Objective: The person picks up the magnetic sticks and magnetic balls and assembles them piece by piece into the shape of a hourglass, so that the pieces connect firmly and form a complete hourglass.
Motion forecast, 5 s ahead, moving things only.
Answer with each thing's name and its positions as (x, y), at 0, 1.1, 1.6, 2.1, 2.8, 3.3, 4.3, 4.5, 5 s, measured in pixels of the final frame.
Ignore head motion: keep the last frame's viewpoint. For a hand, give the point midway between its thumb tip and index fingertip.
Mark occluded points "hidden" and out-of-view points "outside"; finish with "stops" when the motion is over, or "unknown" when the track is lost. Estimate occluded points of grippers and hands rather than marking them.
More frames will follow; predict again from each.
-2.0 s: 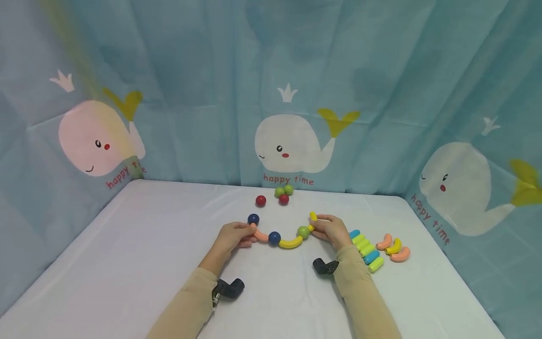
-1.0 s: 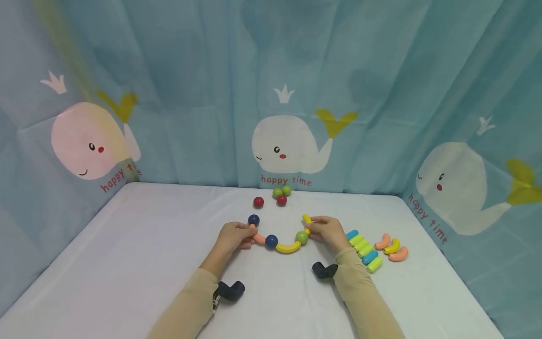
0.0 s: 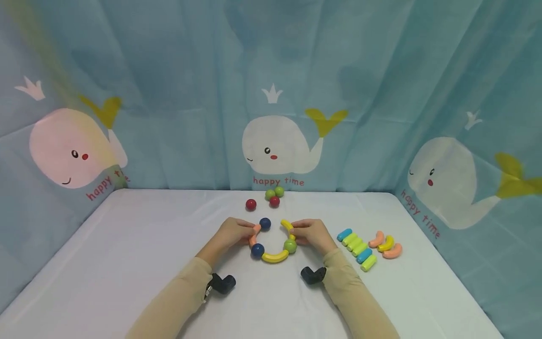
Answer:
blue magnetic stick: (345, 234) (345, 234) (345, 234) (345, 234) (345, 234) (345, 234) (334, 234) (336, 235) (317, 222)
left hand: (250, 232) (246, 238) (246, 240) stops
right hand: (286, 231) (283, 235) (281, 236) (286, 231) (350, 225) (345, 230) (331, 230) (330, 232) (312, 220)

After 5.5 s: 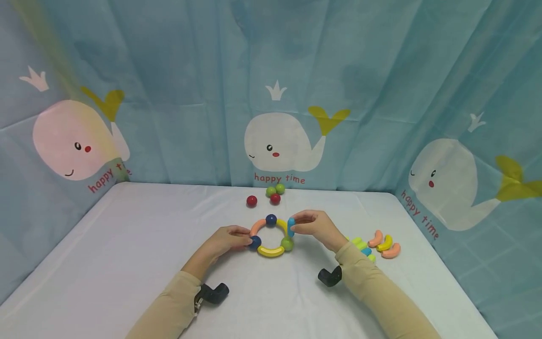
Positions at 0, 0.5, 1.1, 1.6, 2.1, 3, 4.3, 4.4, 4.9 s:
lime green magnetic stick: (346, 240) (346, 240) (346, 240) (346, 240) (346, 240) (339, 242) (291, 214) (288, 213) (276, 216)
right hand: (286, 225) (280, 228) (278, 229) (314, 227) (332, 236) (331, 241) (285, 214) (283, 213) (271, 215)

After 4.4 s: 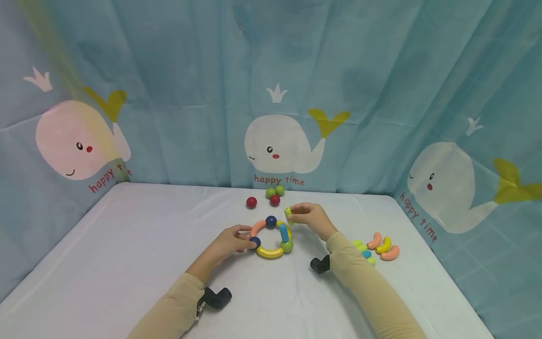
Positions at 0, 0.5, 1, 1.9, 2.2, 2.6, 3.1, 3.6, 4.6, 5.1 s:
blue magnetic stick: (285, 234) (285, 234) (285, 234) (288, 229) (285, 225) (285, 221) stops
lime green magnetic stick: (288, 214) (276, 217) (273, 217) (270, 218) (266, 217) (263, 221) stops
lime green magnetic stick: (357, 244) (357, 244) (357, 244) (357, 244) (357, 244) (357, 244) (357, 244) (357, 244) (354, 244) (345, 238)
left hand: (247, 239) (248, 239) (248, 238) (247, 231) (253, 221) (251, 228) stops
right hand: (283, 214) (270, 216) (268, 217) (286, 240) (285, 235) (284, 227) (296, 222) (341, 230) (351, 241) (343, 241)

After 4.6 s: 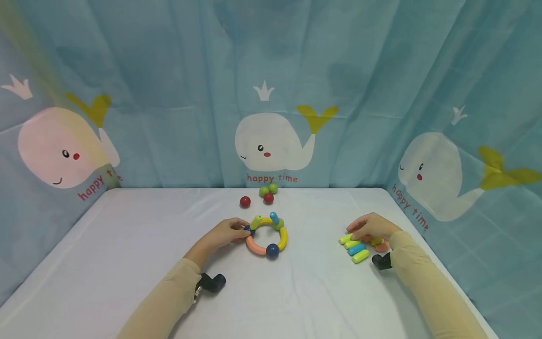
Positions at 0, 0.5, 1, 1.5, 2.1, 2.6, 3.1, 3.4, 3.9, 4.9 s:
lime green magnetic stick: (347, 238) (339, 232) (306, 226) (280, 234) (272, 238) stops
right hand: (345, 236) (337, 236) (304, 224) (276, 229) (265, 232) (275, 216) (270, 217) (269, 224) stops

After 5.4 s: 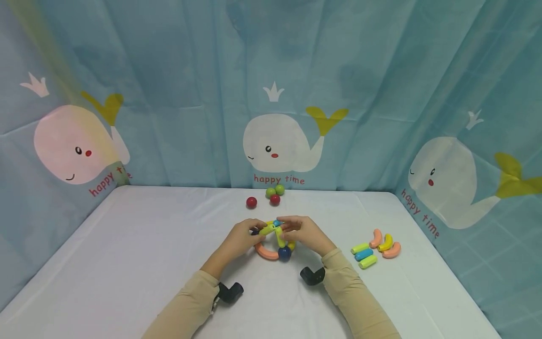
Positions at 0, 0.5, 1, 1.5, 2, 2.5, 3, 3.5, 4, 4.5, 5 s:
red magnetic ball: (252, 202) (252, 202) (252, 202) (252, 202) (252, 202) (252, 202) (255, 206) (274, 212) (277, 216) stops
left hand: (260, 234) (264, 230) (265, 230) (264, 230) (250, 232) (245, 200) (249, 205) (269, 212) (273, 217) (272, 221) (268, 219)
right hand: (272, 229) (272, 229) (272, 230) (274, 230) (282, 244) stops

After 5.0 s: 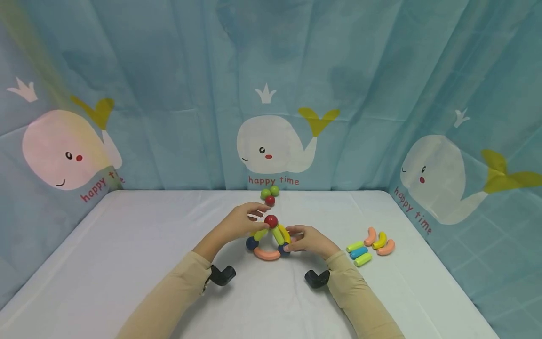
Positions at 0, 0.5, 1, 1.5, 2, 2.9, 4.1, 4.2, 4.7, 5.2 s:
lime green magnetic stick: (355, 247) (355, 247) (355, 247) (355, 247) (355, 247) (355, 247) (349, 238) (348, 237) (337, 222) (294, 212)
left hand: (263, 220) (245, 234) (248, 239) stops
right hand: (279, 241) (278, 240) (280, 241) (316, 235) (344, 237) (343, 245) (343, 241) (342, 240) (329, 222) (290, 211)

